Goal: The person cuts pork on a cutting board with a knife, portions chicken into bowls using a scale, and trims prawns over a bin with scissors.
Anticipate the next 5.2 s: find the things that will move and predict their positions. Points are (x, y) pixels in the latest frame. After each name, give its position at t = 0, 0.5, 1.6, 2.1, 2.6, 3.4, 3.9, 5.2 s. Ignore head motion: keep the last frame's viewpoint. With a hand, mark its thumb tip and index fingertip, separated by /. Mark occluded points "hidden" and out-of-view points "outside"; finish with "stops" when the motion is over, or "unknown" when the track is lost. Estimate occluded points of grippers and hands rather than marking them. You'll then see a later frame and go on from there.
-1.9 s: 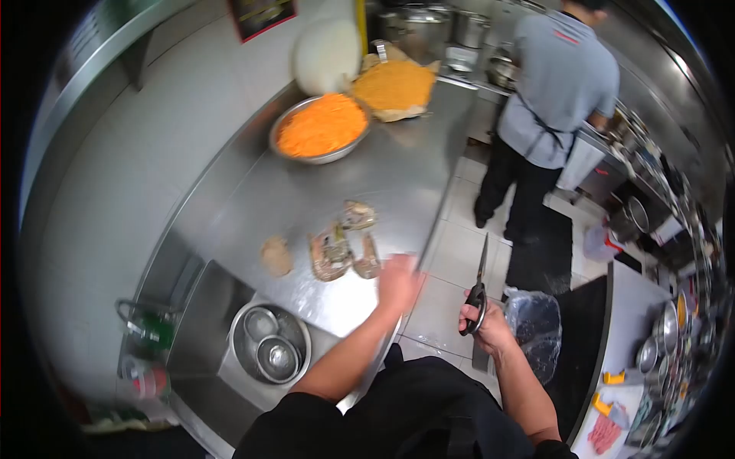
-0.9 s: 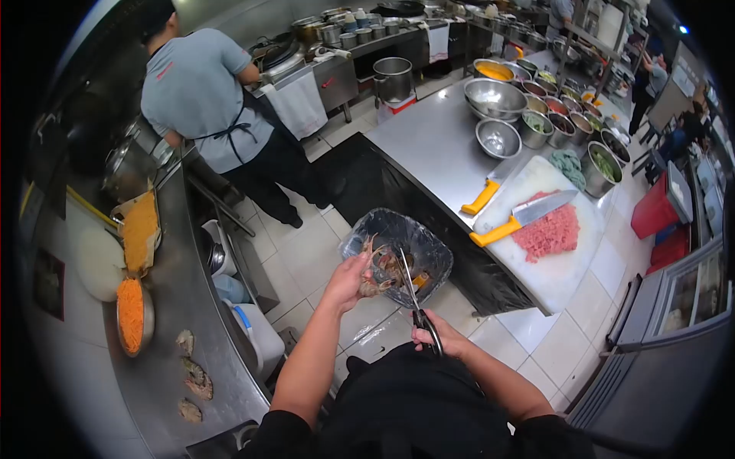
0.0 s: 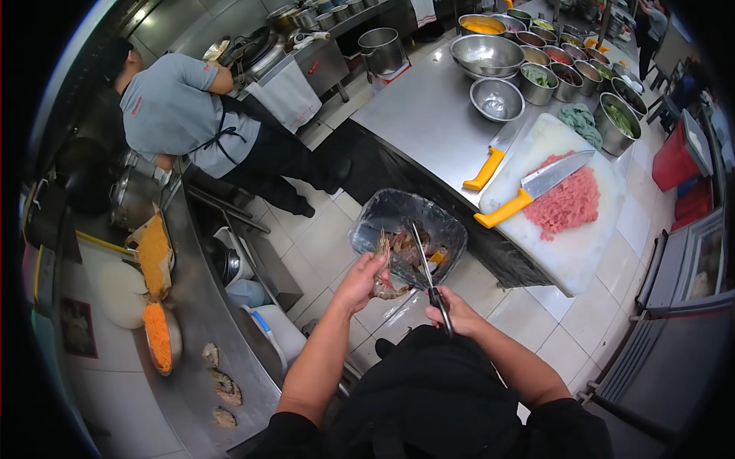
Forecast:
black-handled kitchen scissors: (433, 291) (428, 298) (266, 333) (236, 364) (217, 378) stops
raw brown prawn: (382, 271) (384, 268) (261, 347) (203, 365) (188, 367) (188, 367) (188, 368) (181, 367)
left hand: (382, 255)/(386, 261) (382, 277)/(378, 264) (266, 332)/(280, 325) (197, 345)/(206, 339) (183, 352)/(193, 343) (183, 349)/(191, 342) (187, 349)/(191, 344) (179, 346)/(189, 343)
right hand: (423, 311)/(427, 295) (422, 314)/(424, 307) (282, 344)/(266, 324) (243, 385)/(251, 369) (221, 376)/(234, 392) (223, 371)/(232, 391) stops

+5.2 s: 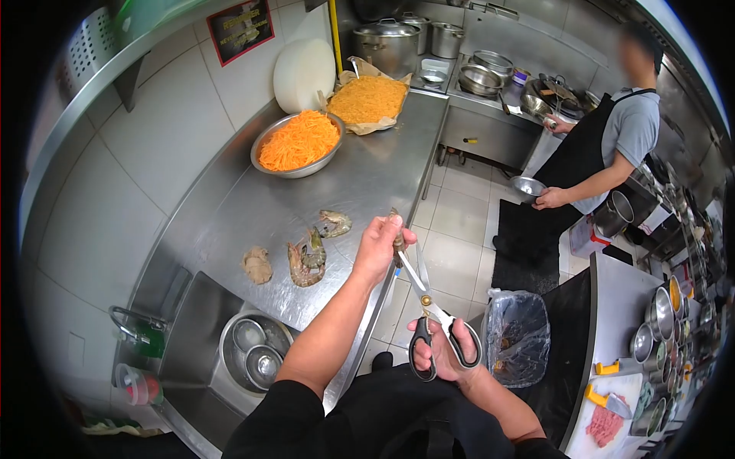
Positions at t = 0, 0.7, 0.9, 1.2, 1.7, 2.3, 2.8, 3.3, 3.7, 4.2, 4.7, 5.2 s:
black-handled kitchen scissors: (426, 301) (414, 311) (415, 304) (413, 305) (415, 313) (416, 302) (416, 304) (420, 306) (403, 301) (384, 307) (426, 302) (444, 308)
raw brown prawn: (399, 242) (392, 246) (393, 249) (395, 256) (393, 252) (402, 260) (401, 266) (397, 259) (382, 258) (362, 276) (367, 240) (367, 240)
left hand: (397, 217)/(400, 225) (397, 210)/(400, 225) (394, 211)/(401, 229) (392, 213)/(401, 233) (389, 210)/(398, 227) (393, 217)/(407, 239) (393, 219)/(406, 238) (398, 223)/(411, 235) (373, 225)/(388, 236) (351, 247)/(364, 256) (346, 198)/(338, 203) (302, 273)/(283, 268)
right hand: (464, 318)/(421, 328) (410, 340)/(407, 323) (413, 333)/(406, 319) (408, 327)/(405, 319) (407, 345)/(408, 317) (407, 322)/(406, 309) (405, 324)/(407, 311) (411, 335)/(412, 312) (398, 321)/(393, 309) (377, 326)/(380, 324) (420, 324)/(419, 313) (439, 326)/(438, 317)

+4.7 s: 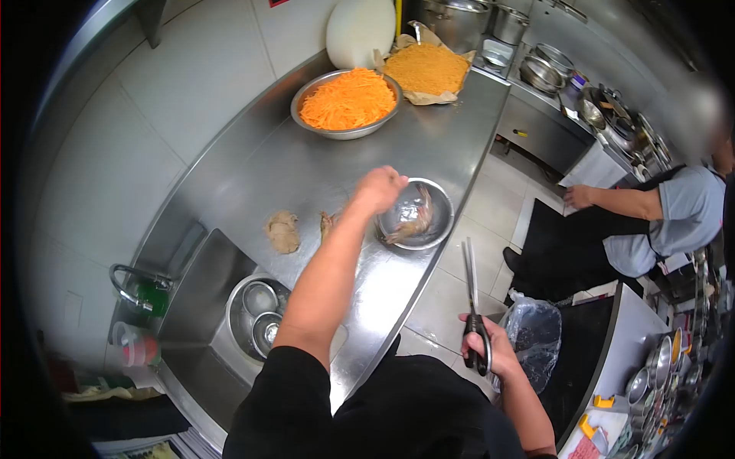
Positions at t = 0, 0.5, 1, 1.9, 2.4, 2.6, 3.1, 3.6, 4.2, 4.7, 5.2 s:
black-handled kitchen scissors: (473, 312) (488, 320) (488, 350) (550, 414) (546, 413) (551, 415) (576, 396) (564, 398) (575, 426) (575, 420) (554, 413)
large raw brown prawn: (326, 225) (330, 238) (440, 252) (565, 369) (557, 372) (552, 377) (562, 392) (561, 385) (580, 346) (584, 357) (573, 362)
left hand: (403, 177)/(392, 180) (335, 249)/(313, 240) (458, 256)/(455, 257) (571, 385)/(563, 377) (556, 381)/(561, 368) (552, 387)/(557, 373) (563, 412)/(568, 391) (574, 375)/(572, 382) (601, 333)/(594, 348) (608, 355)/(601, 354) (610, 342)/(598, 350)
right hand: (465, 337)/(462, 321) (481, 340)/(477, 326) (472, 378)/(479, 351) (538, 424)/(539, 411) (537, 421)/(533, 416) (540, 420)/(541, 414) (559, 406)/(568, 393) (556, 399)/(578, 388) (575, 448)/(558, 442) (576, 441)/(555, 428) (541, 429)/(542, 413)

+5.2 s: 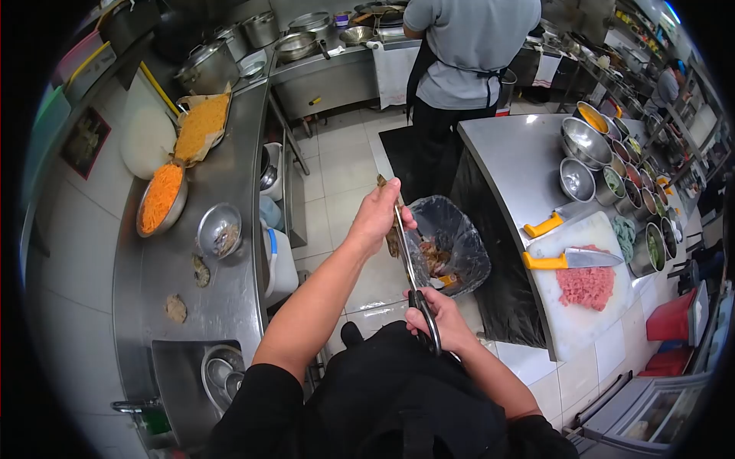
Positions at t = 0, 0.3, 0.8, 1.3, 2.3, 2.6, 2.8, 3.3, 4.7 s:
black-handled kitchen scissors: (413, 287) (411, 285) (414, 287) (413, 279) (409, 282) (392, 276) (354, 272) (285, 259) (411, 252)
large raw brown prawn: (392, 227) (393, 231) (395, 232) (395, 234) (387, 228) (374, 229) (338, 233) (222, 236) (222, 236)
raw grey-green prawn: (201, 272) (201, 272) (201, 272) (201, 272) (201, 272) (201, 272) (201, 272) (201, 272) (392, 221)
left hand: (395, 179)/(400, 196) (390, 181)/(397, 199) (391, 184)/(400, 202) (384, 175)/(399, 197) (372, 186)/(391, 204) (352, 192)/(371, 207) (305, 205)/(324, 213) (183, 219)/(180, 225) (402, 203)/(398, 217)
right hand: (404, 313)/(405, 296) (402, 310)/(403, 295) (400, 314)/(405, 303) (403, 306)/(406, 289) (399, 308)/(402, 295) (382, 298)/(384, 288) (345, 298)/(351, 293) (282, 282)/(289, 271) (397, 271)/(403, 258)

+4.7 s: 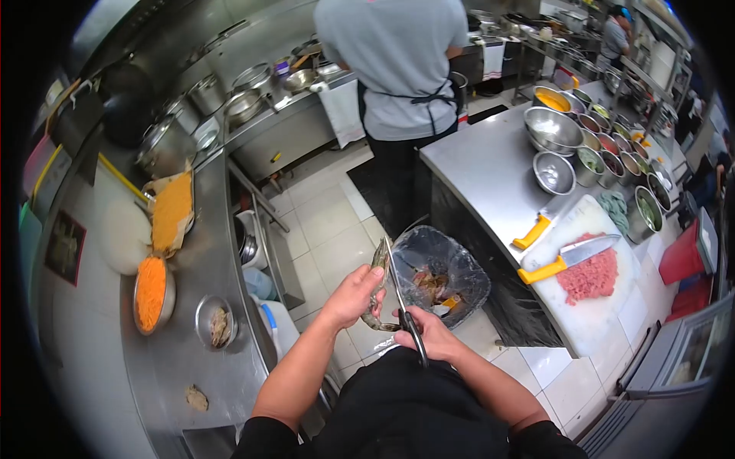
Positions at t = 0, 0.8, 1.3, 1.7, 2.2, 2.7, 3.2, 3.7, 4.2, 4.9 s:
black-handled kitchen scissors: (403, 311) (437, 313) (444, 316) (448, 315) (459, 293) (455, 273) (458, 272) (453, 304) (454, 303) (434, 309)
raw grey-green prawn: (376, 287) (414, 282) (404, 264) (410, 275) (436, 316) (449, 293) (435, 275) (414, 234) (414, 234) (408, 248)
left hand: (381, 268)/(380, 281) (421, 264)/(425, 275) (411, 274)/(398, 273) (406, 286)/(395, 274) (453, 335)/(443, 316) (437, 297)/(436, 300) (423, 247)/(437, 251) (408, 215)/(422, 221) (413, 212)/(419, 219) (399, 213)/(409, 225)
right hand: (394, 336)/(396, 317) (427, 340)/(427, 322) (438, 347)/(434, 321) (439, 336)/(441, 330) (450, 317)/(448, 289) (452, 302)/(463, 274) (445, 305)/(459, 273) (493, 326)/(440, 326) (486, 330)/(441, 326) (428, 334)/(426, 318)

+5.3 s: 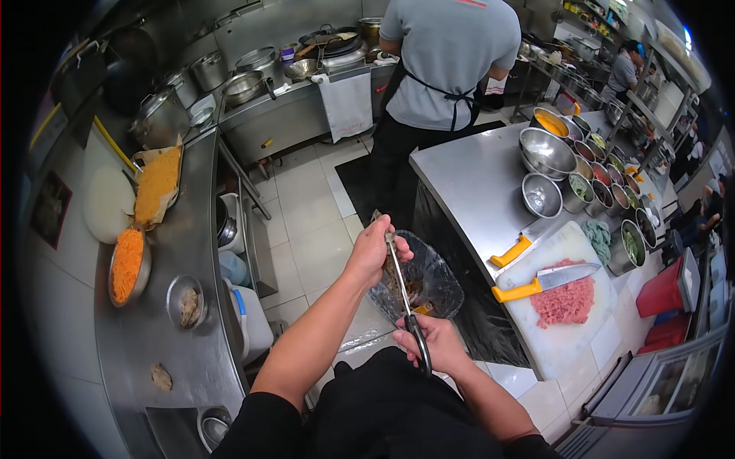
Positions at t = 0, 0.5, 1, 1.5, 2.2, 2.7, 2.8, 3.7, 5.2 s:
black-handled kitchen scissors: (409, 312) (407, 307) (407, 304) (396, 298) (257, 325) (266, 316) (267, 314) (307, 307) (400, 314)
raw grey-green prawn: (388, 252) (388, 247) (389, 253) (374, 247) (161, 287) (198, 308) stops
pale raw prawn: hidden hidden hidden hidden (144, 312) (143, 313) (142, 313) (140, 314) (365, 286)
left hand: (384, 214)/(393, 229) (377, 202)/(391, 224) (378, 211)/(394, 233) (365, 212)/(380, 228) (161, 273)/(174, 281) (173, 303)/(174, 305) (175, 313)/(171, 311) (131, 305)/(138, 308) (372, 269)/(370, 280)
right hand: (394, 338)/(398, 325) (394, 335)/(397, 314) (391, 324)/(395, 314) (387, 323)/(386, 309) (257, 349)/(264, 333) (265, 339)/(273, 325) (264, 336)/(274, 324) (303, 334)/(311, 315) (387, 334)/(392, 324)

